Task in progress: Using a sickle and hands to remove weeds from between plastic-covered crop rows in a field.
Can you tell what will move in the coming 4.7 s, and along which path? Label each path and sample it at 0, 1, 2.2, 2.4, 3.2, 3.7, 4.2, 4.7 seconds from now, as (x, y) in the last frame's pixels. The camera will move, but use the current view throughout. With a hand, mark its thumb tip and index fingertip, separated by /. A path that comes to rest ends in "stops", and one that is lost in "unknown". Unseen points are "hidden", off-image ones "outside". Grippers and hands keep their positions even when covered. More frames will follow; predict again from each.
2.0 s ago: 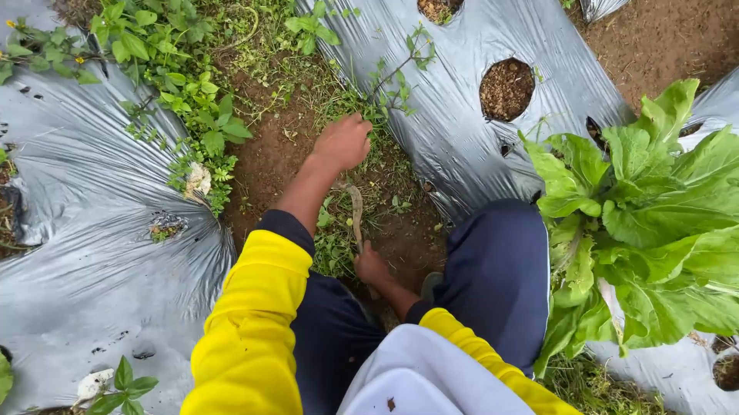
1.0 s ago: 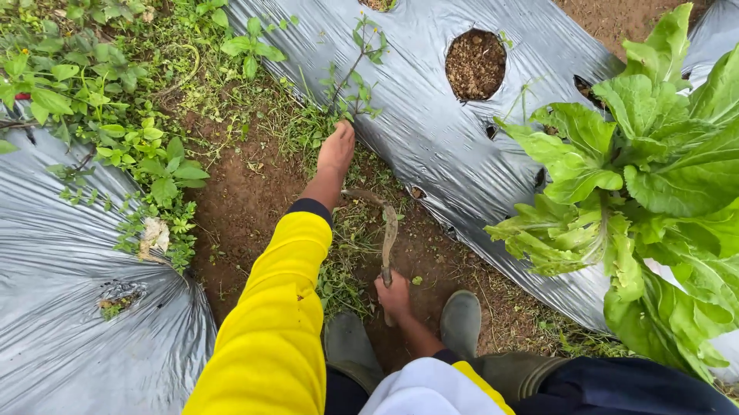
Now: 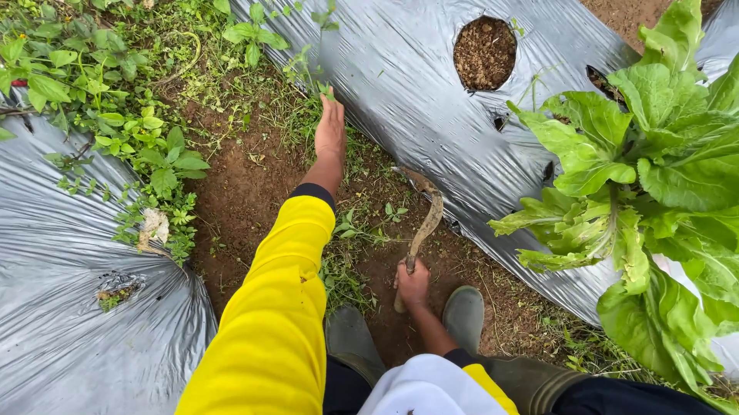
curved sickle with wooden handle: (426, 227) (374, 133) (390, 147) (400, 146) (375, 153) (371, 158) (365, 156) (381, 117)
clump of grassy weeds: (303, 118) (324, 129) (335, 136) (344, 147) (340, 140) stops
left hand: (341, 136)/(333, 112) (324, 140)/(324, 137) (325, 141)/(321, 133) (329, 144)/(344, 112) (329, 132)/(315, 129) (320, 144)/(317, 132) (325, 140)/(318, 137) (324, 147)/(319, 134)
right hand: (402, 265)/(399, 271) (376, 173)/(382, 173) (383, 188)/(393, 181) (388, 187)/(390, 190) (385, 196)/(388, 190) (379, 198)/(383, 193) (371, 199)/(379, 195) (370, 165)/(376, 167)

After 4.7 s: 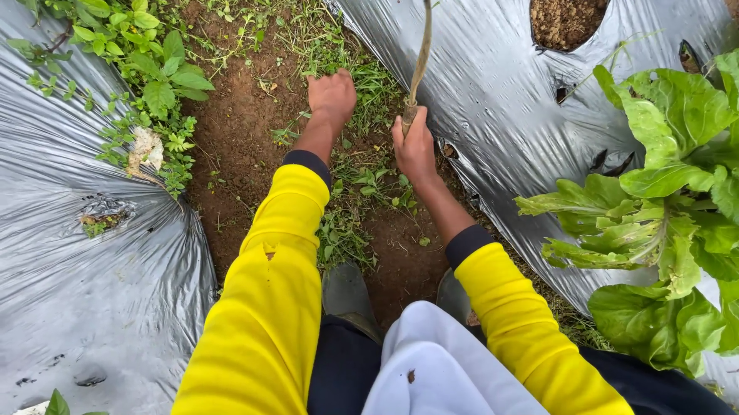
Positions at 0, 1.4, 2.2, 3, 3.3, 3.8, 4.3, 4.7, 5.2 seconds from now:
curved sickle with wooden handle: (420, 63) (392, 117) (387, 102) (425, 72) (389, 102) (408, 134) (401, 99) (412, 68) (384, 114)
left hand: (344, 87)/(341, 70) (342, 90)/(339, 73) (342, 90)/(339, 87) (325, 118)/(325, 120) (330, 125)/(325, 107) (345, 133)/(341, 95) (350, 141)/(341, 108) (350, 144)/(341, 108) (342, 104)/(326, 67)
right hand: (396, 119)/(403, 122) (398, 159)/(402, 155) (394, 150)/(399, 138) (394, 110)/(402, 114) (390, 150)/(393, 146) (401, 183)/(405, 178) (389, 148)/(398, 143) (392, 112)/(397, 116) (389, 163)/(397, 158)

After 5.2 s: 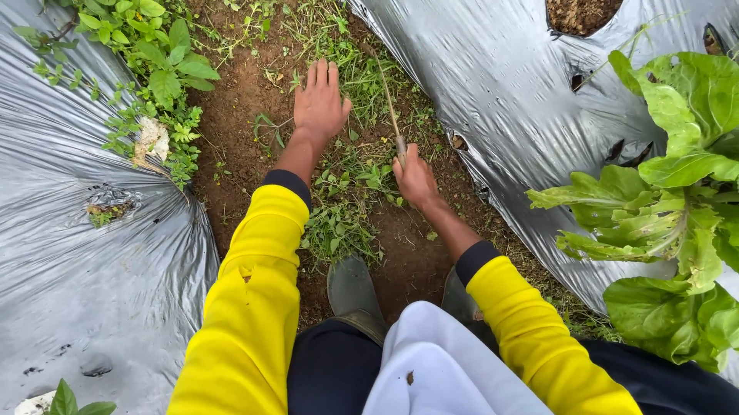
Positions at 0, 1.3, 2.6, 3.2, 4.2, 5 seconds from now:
curved sickle with wooden handle: (391, 110) (392, 120) (387, 53) (390, 53) (393, 118) (391, 76)
clump of grassy weeds: (360, 78) (360, 78) (364, 84) (365, 83) (355, 93) (355, 93)
left hand: (348, 99)/(332, 61) (326, 67)/(357, 25) (342, 76)/(346, 63) (330, 80)/(341, 74) (321, 83)/(323, 52) (306, 91)/(312, 82)
right hand: (396, 160)/(403, 154) (396, 165)/(402, 162) (386, 96)/(396, 91) (383, 95)/(391, 95) (395, 168)/(398, 165) (387, 123)/(391, 122)

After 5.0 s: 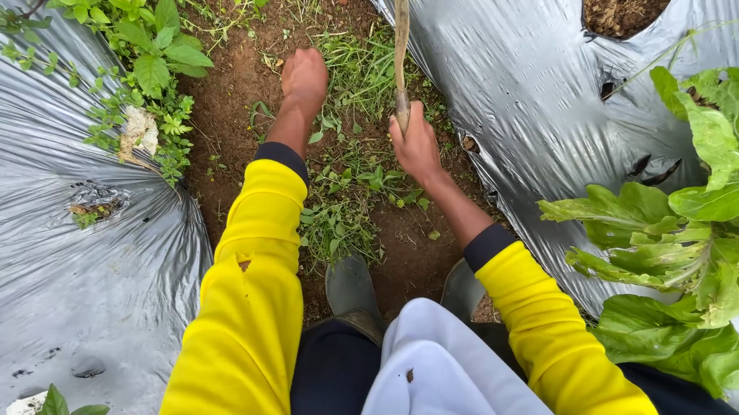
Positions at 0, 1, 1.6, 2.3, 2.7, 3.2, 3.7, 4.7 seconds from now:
curved sickle with wooden handle: (401, 67) (397, 117) (394, 110) (386, 94) (380, 90) (400, 74) (382, 115) (399, 81)
left hand: (307, 77)/(315, 67) (329, 110)/(331, 106) (354, 150)/(328, 117) (355, 148)/(327, 114) stops
right hand: (394, 118)/(398, 117) (393, 171)/(398, 170) (389, 165)/(396, 160) (388, 154)/(393, 151) (381, 140)/(384, 135) (393, 119)/(399, 116) (381, 168)/(385, 167) (393, 137)/(398, 132)

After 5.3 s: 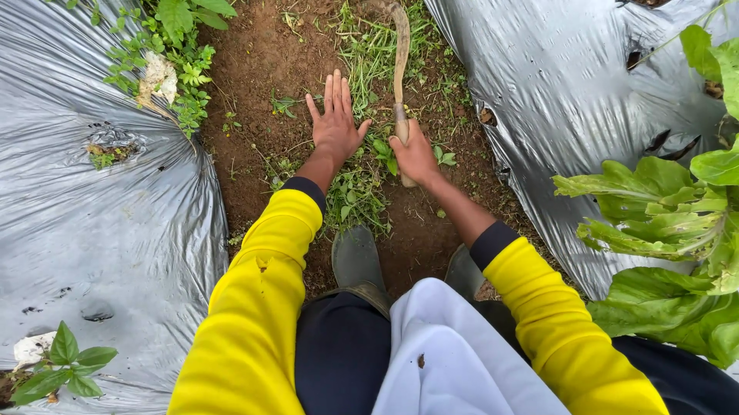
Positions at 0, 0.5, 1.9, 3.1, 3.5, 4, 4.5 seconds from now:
curved sickle with wooden handle: (398, 81) (426, 46) (474, 81) (478, 107) (455, 114) (445, 112) (438, 130)
clump of grassy weeds: (376, 55) (376, 55) (362, 48) (369, 62) (360, 55) (368, 38) (382, 28)
left hand: (373, 119)/(344, 78) (369, 114)/(341, 76) (403, 36)/(417, 5) (429, 65)/(430, 21) (411, 49)/(405, 40) (408, 55)/(405, 45) (404, 62)/(402, 53)
right hand: (392, 139)/(397, 133) (414, 102)/(420, 93) (443, 129)/(447, 131) (452, 155)/(457, 156) (445, 157)/(450, 157) (439, 160)/(441, 159) (431, 173)/(434, 174)

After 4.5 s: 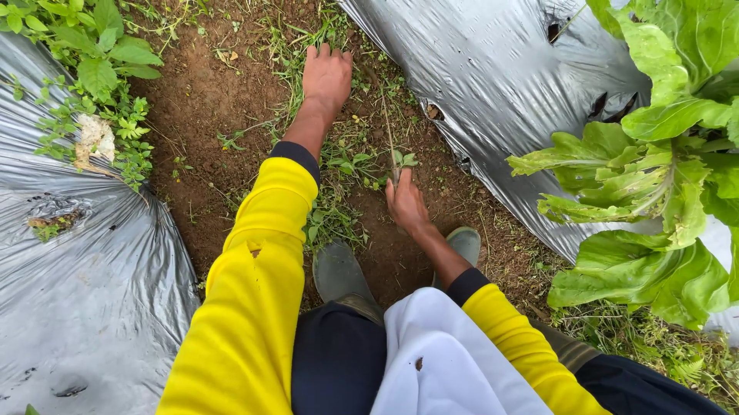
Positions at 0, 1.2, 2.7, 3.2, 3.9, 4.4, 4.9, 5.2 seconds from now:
curved sickle with wooden handle: (389, 133) (382, 117) (403, 95) (396, 127) (434, 110) (411, 122) (395, 139) (364, 155)
left hand: (343, 72)/(340, 64) (327, 75)/(336, 67) (318, 89)/(327, 80) (314, 86)/(322, 80) (306, 83)/(316, 76) (300, 80)/(310, 76) (296, 78)/(304, 71) (296, 87)/(310, 66)
right hand: (391, 176)/(395, 176) (382, 153)/(388, 154) (389, 144)/(390, 146) (380, 172)/(383, 174) (389, 144)/(386, 144) (381, 167)/(380, 169) (369, 181)/(369, 183) (352, 199)/(352, 202)

